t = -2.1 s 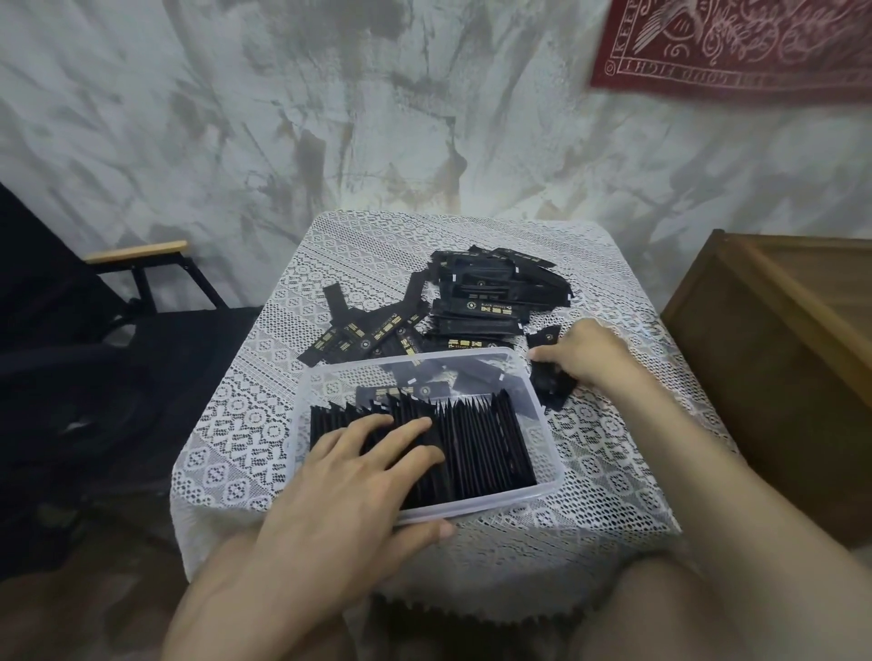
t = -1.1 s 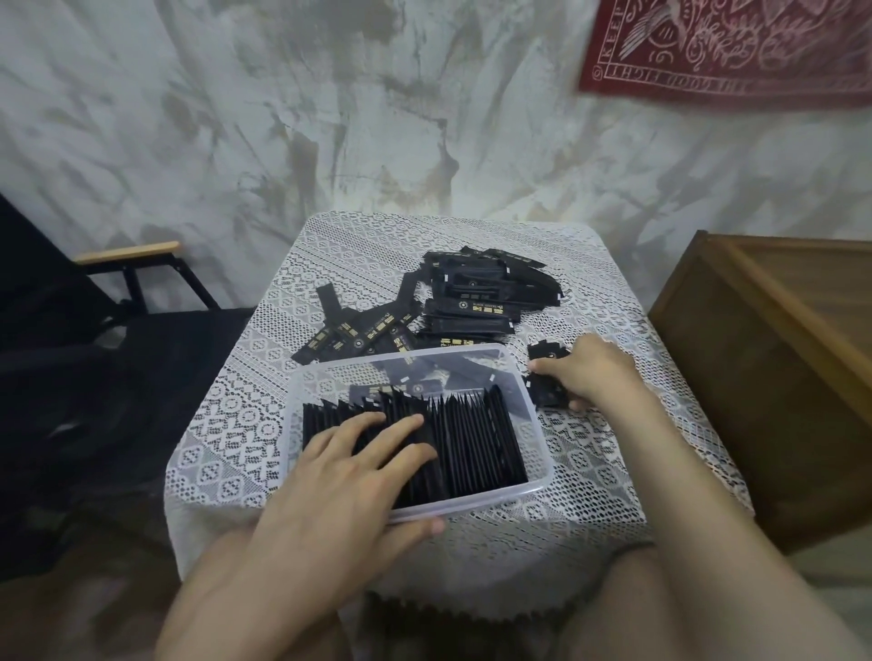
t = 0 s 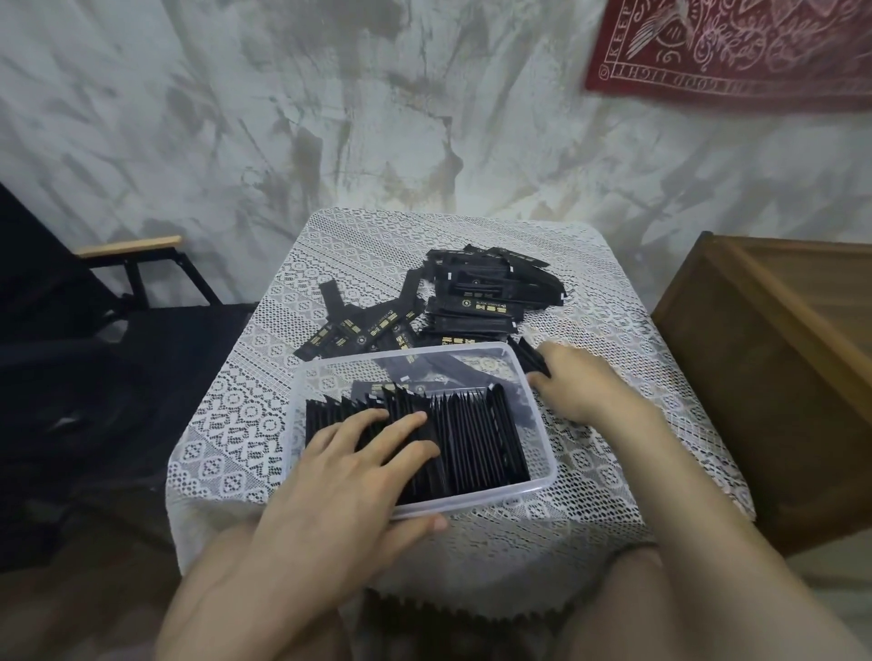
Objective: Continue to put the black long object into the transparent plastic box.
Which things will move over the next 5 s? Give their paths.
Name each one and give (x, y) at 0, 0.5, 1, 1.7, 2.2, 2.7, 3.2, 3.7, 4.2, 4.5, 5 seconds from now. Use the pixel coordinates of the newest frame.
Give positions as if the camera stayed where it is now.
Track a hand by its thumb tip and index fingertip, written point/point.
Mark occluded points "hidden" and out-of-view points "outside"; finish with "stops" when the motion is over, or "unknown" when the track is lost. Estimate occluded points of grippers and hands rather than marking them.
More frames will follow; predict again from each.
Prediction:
bunch of long black sachets: (541, 371) (550, 359) (449, 408) (445, 426) (444, 430) (443, 438) (445, 444) hidden hidden hidden hidden
left hand: (441, 521)/(423, 464) (443, 522)/(424, 463) (441, 525)/(422, 456) (439, 528)/(424, 446) (433, 537)/(431, 457) (430, 534)/(438, 458) (431, 534)/(435, 457) (422, 540)/(428, 451) (432, 537)/(440, 479) (430, 536)/(437, 483) (430, 536)/(436, 487)
right hand: (527, 372)/(540, 371) (535, 351)/(547, 350) (429, 403)/(455, 390) (430, 419)/(428, 362) (429, 415)/(422, 365) (428, 413)/(424, 383) (438, 425)/(429, 379) (450, 437)/(425, 380) (466, 431)/(422, 378) (455, 421)/(422, 381) (429, 412)/(428, 397)

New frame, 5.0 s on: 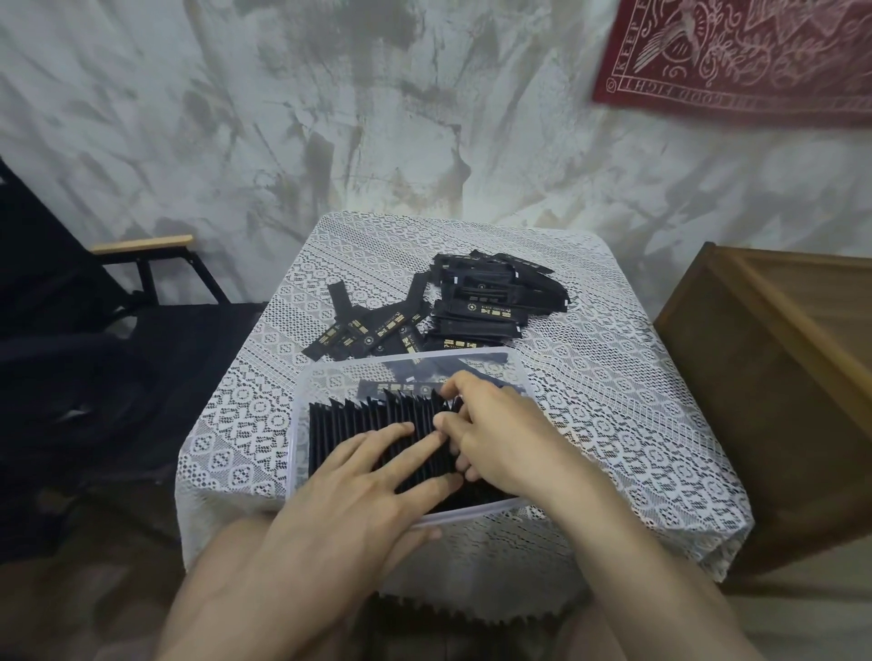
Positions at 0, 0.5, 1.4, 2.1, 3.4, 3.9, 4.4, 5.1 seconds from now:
bunch of long black sachets: hidden hidden hidden hidden (479, 334) (475, 332) (483, 334) (530, 330)
right hand: (434, 411)/(433, 397) (448, 404)/(438, 385) (465, 348)/(463, 322) (490, 316)/(496, 321) (482, 344)/(475, 325) (494, 332)/(483, 319) (501, 353)/(489, 346) (516, 328)/(535, 326)

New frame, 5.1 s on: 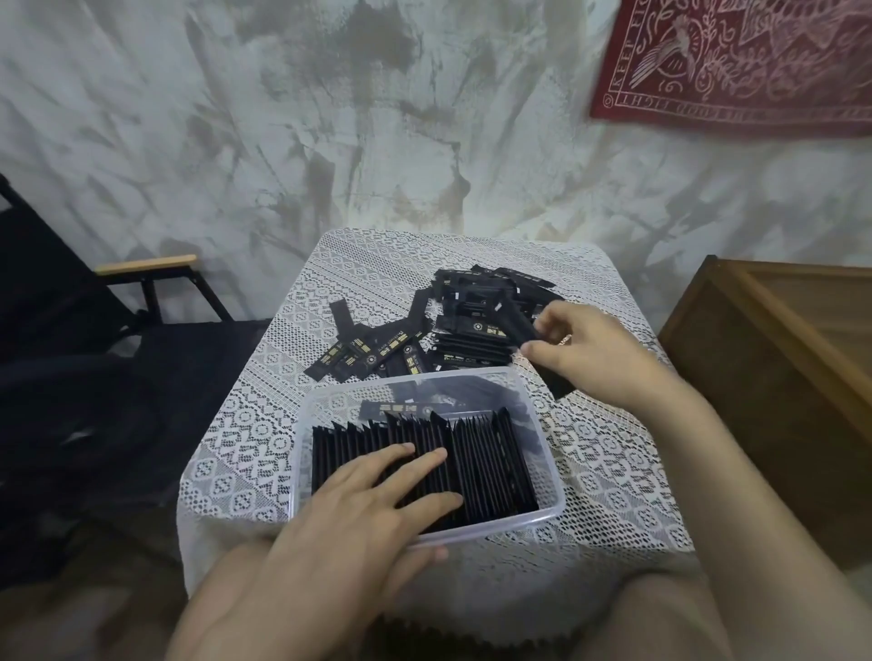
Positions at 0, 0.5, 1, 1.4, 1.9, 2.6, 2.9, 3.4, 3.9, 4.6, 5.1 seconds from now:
bunch of long black sachets: (533, 349) (459, 450) (452, 446) (458, 449) (456, 449) (455, 461) (458, 469) (460, 472) hidden hidden hidden
left hand: (443, 558)/(451, 509) (439, 556)/(441, 509) (440, 554)/(441, 509) (439, 559)/(432, 502) (442, 556)/(443, 484) (437, 563)/(449, 494) (435, 569)/(450, 496) (435, 562)/(452, 499) (437, 557)/(453, 503) (439, 562)/(454, 516) (459, 557)/(454, 519)
right hand: (518, 347)/(537, 345) (450, 445)/(474, 434) (449, 441)/(457, 439) (440, 442)/(460, 419) (448, 439)/(455, 408) (454, 444)/(444, 398) (460, 454)/(459, 430) (473, 464)/(462, 441) (473, 462)/(454, 444) (500, 341)/(494, 355) (473, 345)/(487, 316)

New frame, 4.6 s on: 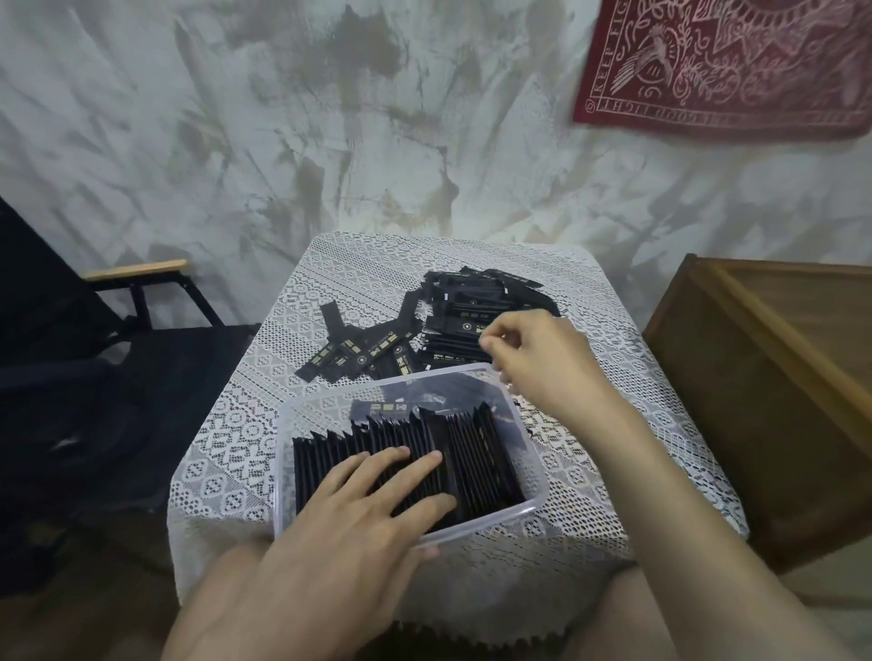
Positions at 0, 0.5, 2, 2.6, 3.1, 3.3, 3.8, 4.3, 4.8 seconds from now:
transparent plastic box: (406, 462) (409, 461) (409, 461) (409, 461) (409, 461) (409, 461) (406, 464) (404, 468) (400, 444)
bunch of long black sachets: (463, 346) (465, 343) (518, 375) (456, 440) (456, 448) (456, 449) (460, 450) (463, 464) hidden
left hand: (429, 555)/(444, 510) (448, 548)/(444, 513) (439, 560)/(438, 513) (438, 558)/(437, 509) (437, 559)/(441, 507) (435, 555)/(441, 502) (430, 566)/(441, 497) (427, 567)/(443, 499) (393, 554)/(449, 478)
right hand: (487, 339)/(481, 352) (462, 345)/(476, 316) (493, 358)/(506, 357) (438, 429)/(460, 424) (462, 446)/(462, 440) (469, 441)/(460, 424) (445, 425)/(459, 417) (458, 455)/(453, 410) (459, 457)/(455, 429)

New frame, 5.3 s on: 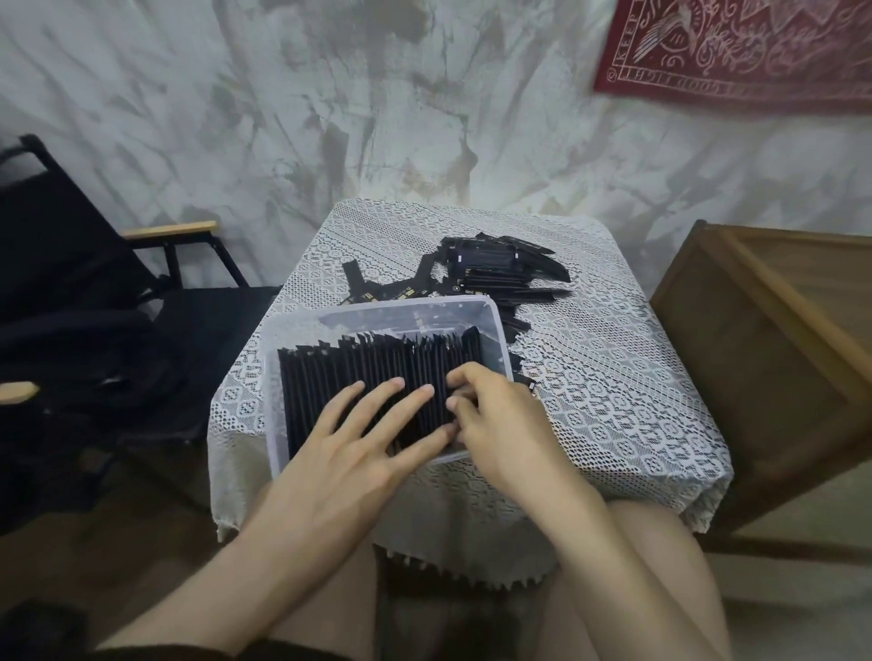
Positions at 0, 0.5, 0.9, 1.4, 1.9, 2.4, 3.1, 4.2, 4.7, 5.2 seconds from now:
transparent plastic box: (390, 387) (398, 381) (390, 387) (380, 386) (376, 388) (369, 386) stops
bunch of long black sachets: hidden hidden hidden hidden (507, 359) (511, 357) (506, 362) (507, 368) (458, 343) (437, 356)
left hand: (369, 475)/(439, 420) (412, 450)/(439, 417) (374, 484)/(424, 428) (374, 486)/(422, 420) (357, 503)/(423, 428) (357, 491)/(414, 425) (362, 490)/(417, 423) (365, 488)/(416, 423) (375, 480)/(417, 419) (367, 478)/(418, 415)
right hand: (458, 396)/(444, 381) (466, 390)/(448, 364) (461, 391)/(443, 372) (480, 360)/(460, 345) (487, 376)/(494, 342) (519, 345)/(516, 348) (504, 346)/(508, 342) (484, 360)/(496, 347) (444, 333)/(467, 332) (423, 352)/(446, 346)

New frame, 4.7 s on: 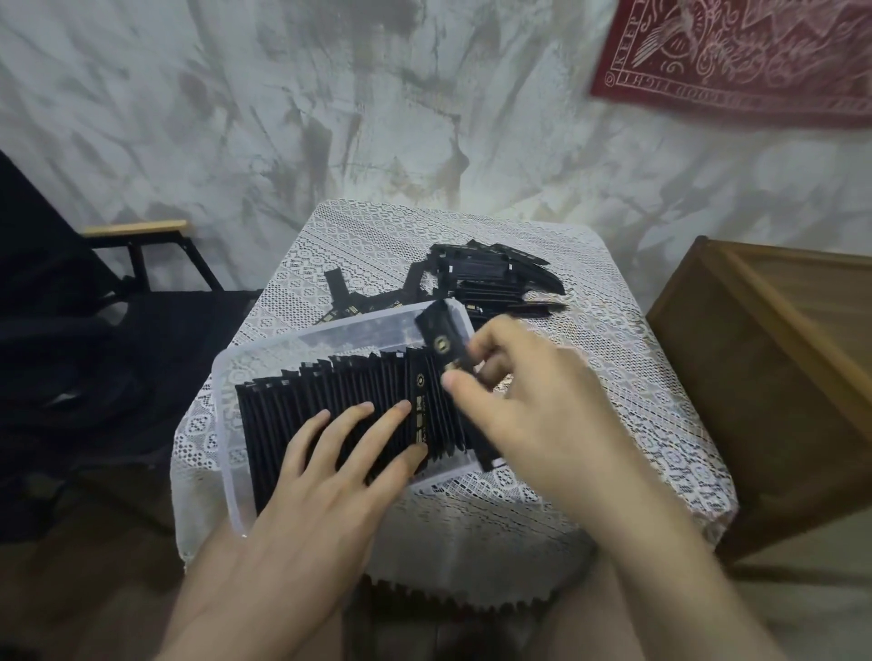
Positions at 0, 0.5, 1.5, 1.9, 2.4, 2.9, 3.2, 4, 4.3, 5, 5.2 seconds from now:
bunch of long black sachets: (458, 383) (431, 388) (437, 405) hidden hidden hidden hidden hidden hidden hidden hidden
left hand: (360, 522)/(407, 454) (352, 521)/(409, 451) (350, 521)/(409, 452) (356, 523)/(413, 447) (360, 521)/(418, 439) (372, 517)/(429, 450) (401, 510)/(433, 452) (409, 503)/(439, 451) (382, 501)/(423, 450) (375, 519)/(422, 447) (380, 518)/(423, 450)
right hand: (442, 372)/(468, 370) (416, 384)/(440, 376) (432, 393)/(447, 401) (439, 402)/(447, 409) (453, 405)/(438, 384) (469, 418)/(450, 389) (464, 430)/(442, 402) (466, 430)/(440, 392) (465, 424)/(439, 398) (502, 366)/(477, 358) (513, 328)/(503, 329)

